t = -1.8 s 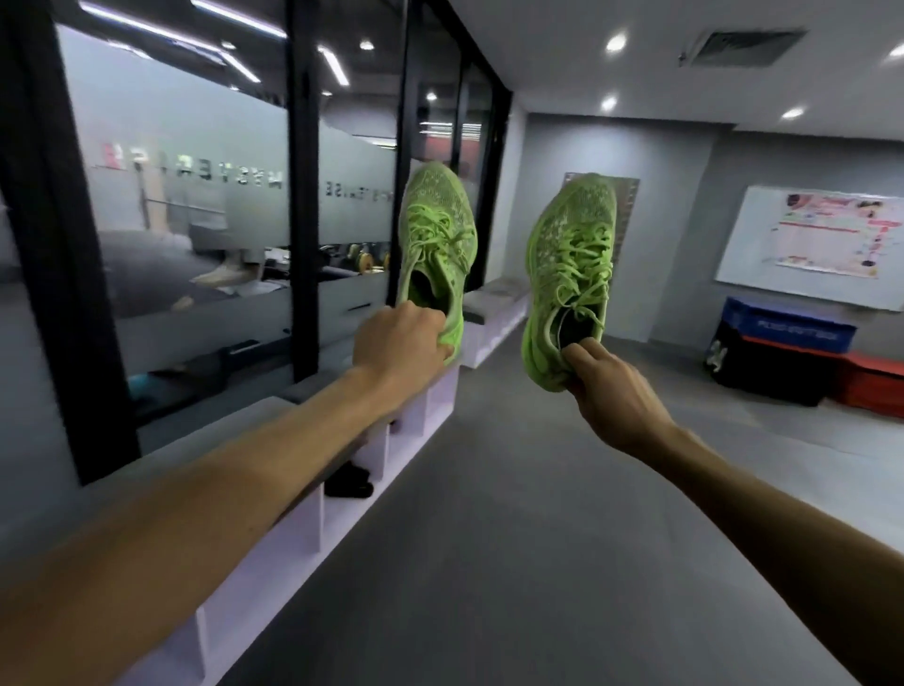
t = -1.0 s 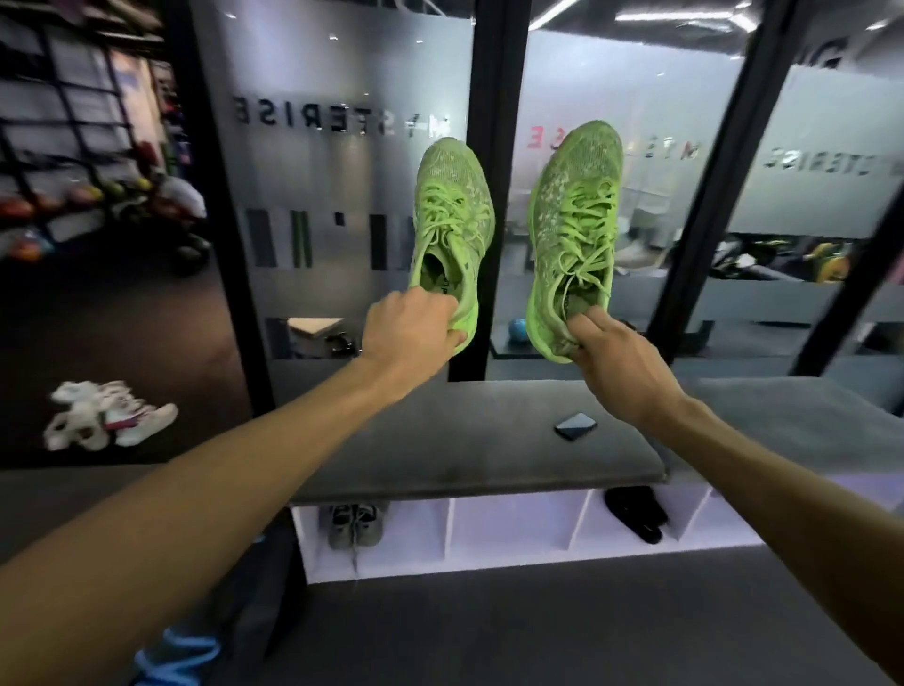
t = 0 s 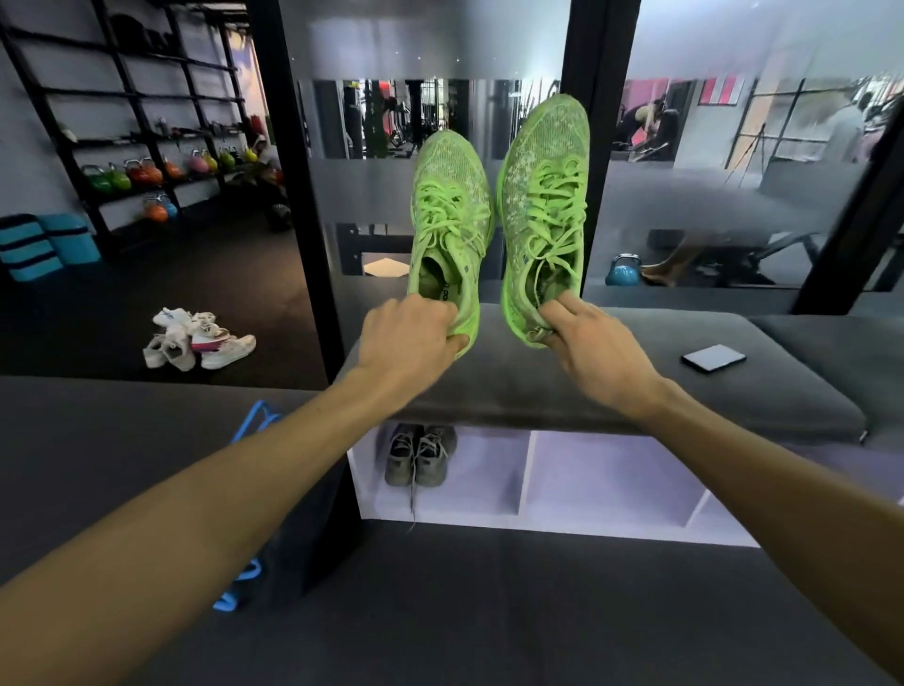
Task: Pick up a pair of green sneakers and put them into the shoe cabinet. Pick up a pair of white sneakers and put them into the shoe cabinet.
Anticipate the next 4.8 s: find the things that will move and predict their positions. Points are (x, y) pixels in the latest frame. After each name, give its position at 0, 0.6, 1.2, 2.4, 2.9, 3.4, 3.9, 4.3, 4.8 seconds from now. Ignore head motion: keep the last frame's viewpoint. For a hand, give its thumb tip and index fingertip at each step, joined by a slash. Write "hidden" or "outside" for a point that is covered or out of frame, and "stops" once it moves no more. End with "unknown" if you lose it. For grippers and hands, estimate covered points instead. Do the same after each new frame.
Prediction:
green sneaker: (451, 238) (433, 461) (440, 515) (461, 465) (462, 450) (463, 457) stops
green sneaker: (544, 219) (498, 450) (488, 512) (491, 464) (491, 452) stops
left hand: (470, 331)/(441, 331) (450, 528)/(430, 521) (450, 566)/(432, 562) (464, 490)/(459, 481) (474, 473)/(467, 458) (476, 467)/(465, 451) (469, 472)/(461, 454) (471, 411)/(461, 385) (527, 158)/(509, 126)
right hand: (550, 331)/(546, 327) (507, 531)/(504, 528) (493, 573)/(497, 574) (491, 492)/(487, 480) (501, 477)/(494, 460) (483, 466)/(485, 449) (478, 471)/(478, 453) (488, 412)/(489, 385) (544, 162)/(545, 123)

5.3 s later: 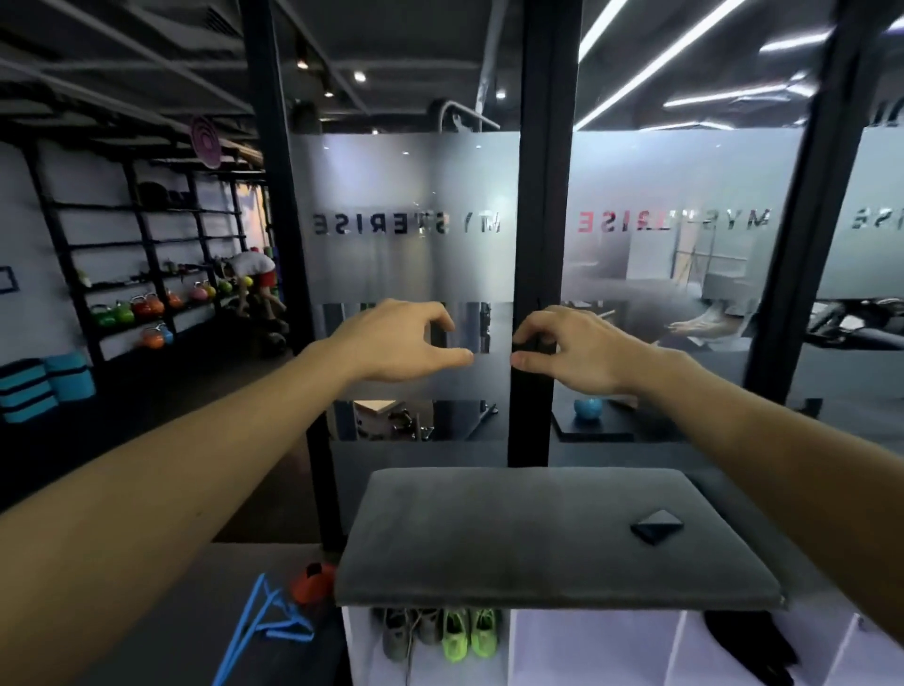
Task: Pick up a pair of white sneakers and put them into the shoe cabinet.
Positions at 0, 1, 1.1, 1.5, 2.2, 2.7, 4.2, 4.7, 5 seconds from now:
right hand: (511, 358)/(515, 343) outside outside outside outside outside (132, 291)/(140, 288) (179, 329)/(184, 328) (193, 367)/(198, 367)

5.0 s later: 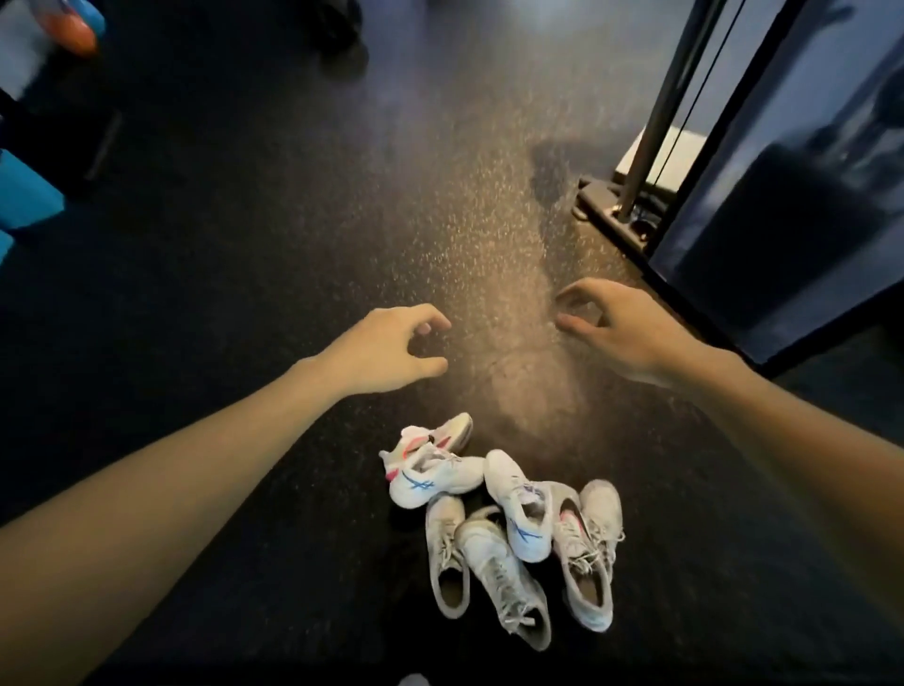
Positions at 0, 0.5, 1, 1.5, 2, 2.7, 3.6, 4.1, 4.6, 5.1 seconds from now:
white sneaker with blue stripes: (435, 478) (435, 478) (438, 478) (440, 488) (444, 426) outside hidden hidden hidden hidden
white sneaker with blue stripes: (518, 504) (518, 504) (510, 501) (513, 504) (520, 444) outside hidden hidden hidden hidden
left hand: (448, 366)/(450, 331) (451, 443)/(456, 425) (430, 490)/(433, 463) (438, 501)/(432, 489) (444, 457)/(436, 447) outside unknown
right hand: (548, 322)/(549, 305) (510, 432)/(512, 424) (504, 513)/(519, 506) (513, 535)/(523, 522) (497, 476)/(514, 470) (591, 16)/outside unknown

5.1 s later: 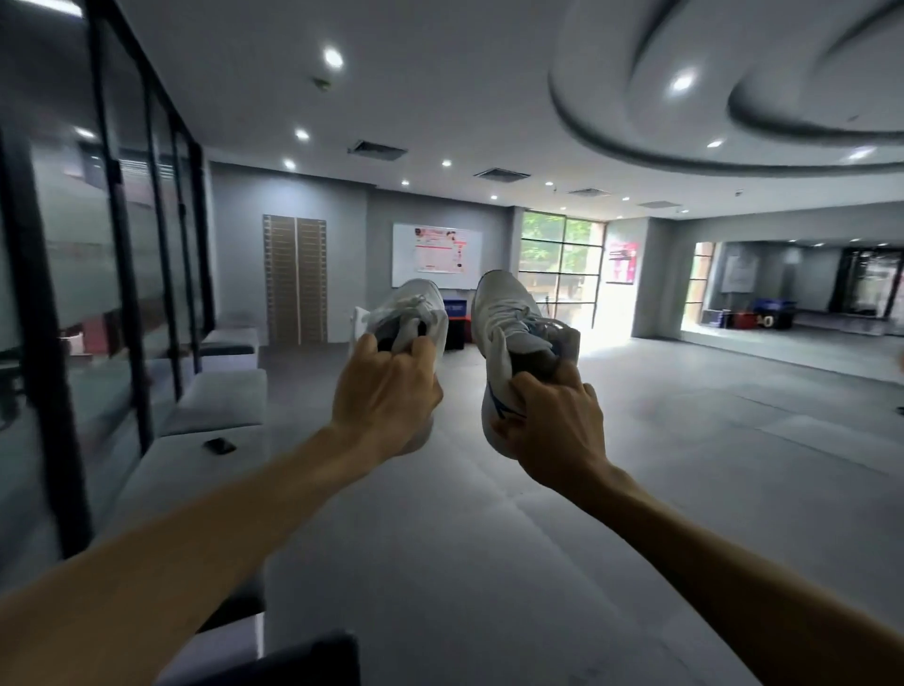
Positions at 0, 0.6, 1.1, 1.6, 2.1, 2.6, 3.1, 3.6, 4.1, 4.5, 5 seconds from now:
white sneaker with blue stripes: (405, 344) (503, 315) (518, 299) (508, 289) (494, 284) (455, 276) (430, 275) (418, 281) (398, 290) (368, 336) (353, 414)
white sneaker with blue stripes: (520, 354) (571, 316) (566, 303) (542, 292) (523, 287) (473, 281) (431, 277) (403, 283) (376, 292) (347, 336) (333, 414)
left hand: (416, 382)/(407, 370) (506, 331)/(502, 324) (519, 315)/(518, 304) (509, 298)/(507, 292) (489, 296)/(491, 291) (451, 286)/(450, 282) (418, 281)/(416, 279) (399, 288)/(397, 287) (381, 307)/(386, 305) (352, 356)/(357, 352) (336, 433)/(341, 429)
right hand: (494, 403)/(511, 394) (559, 342)/(569, 340) (557, 318)/(564, 316) (537, 303)/(541, 301) (517, 296)/(521, 294) (472, 293)/(474, 291) (431, 288)/(431, 286) (404, 296)/(402, 293) (379, 306)/(374, 302) (353, 351)/(346, 347) (339, 426)/(332, 423)

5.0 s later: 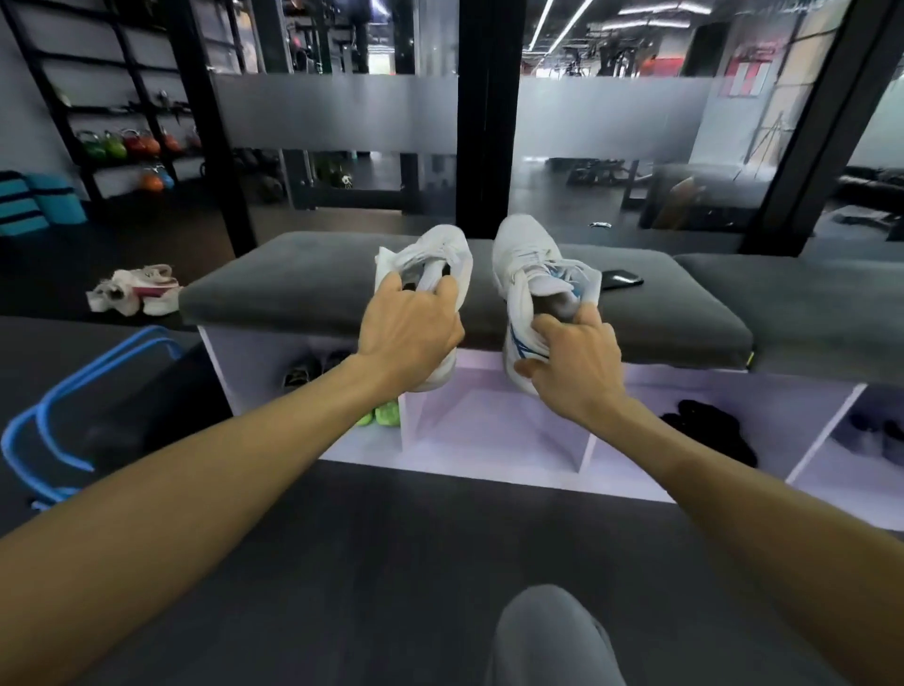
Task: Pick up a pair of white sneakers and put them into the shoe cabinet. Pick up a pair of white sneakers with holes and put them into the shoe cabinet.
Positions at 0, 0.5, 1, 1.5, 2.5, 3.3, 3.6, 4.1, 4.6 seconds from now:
white sneaker with blue stripes: (428, 290) (418, 421) (444, 411) (443, 404) (441, 391) (437, 407) stops
white sneaker with blue stripes: (541, 294) (507, 436) (497, 417) (486, 402) (468, 394) stops
left hand: (428, 324)/(424, 321) (418, 457)/(418, 449) (451, 423)/(452, 412) (446, 423)/(450, 407) (450, 401)/(451, 386) (458, 388)/(450, 371) (460, 354)/(451, 330) outside unknown
right hand: (522, 359)/(535, 334) (486, 483)/(498, 463) (485, 445)/(493, 435) (473, 425)/(479, 414) (465, 409)/(461, 401) (463, 389)/(471, 369) (464, 360)/(471, 344) outside unknown

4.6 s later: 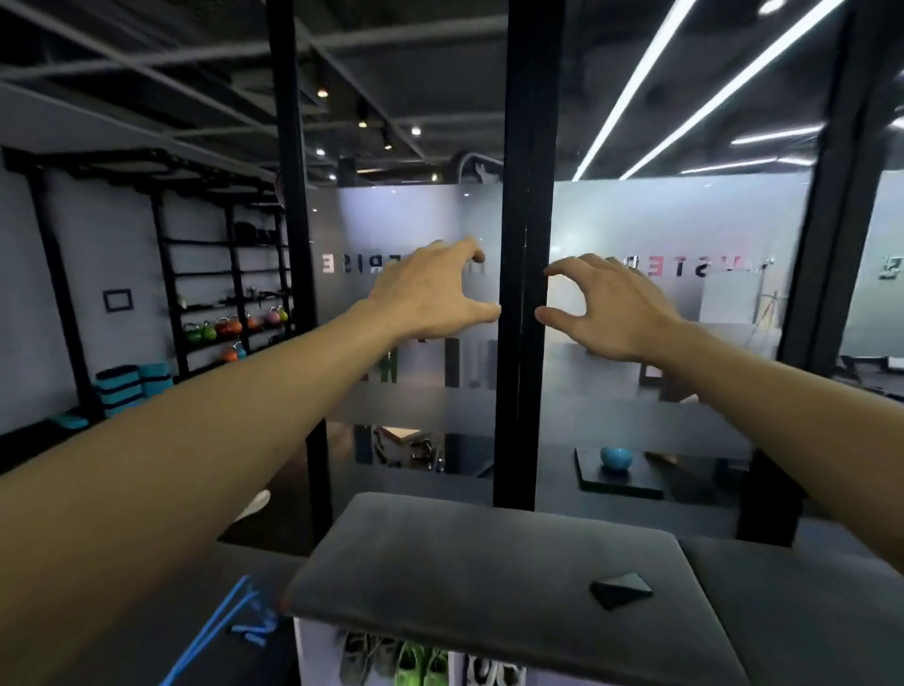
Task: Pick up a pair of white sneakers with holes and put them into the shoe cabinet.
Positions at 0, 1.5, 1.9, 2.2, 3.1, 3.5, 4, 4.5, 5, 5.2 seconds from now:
right hand: (539, 304)/(547, 265) outside outside outside outside (45, 296)/(59, 293) (94, 293)/(105, 292) (143, 299)/(152, 298) (170, 316)/(177, 315) (179, 329)/(187, 328)

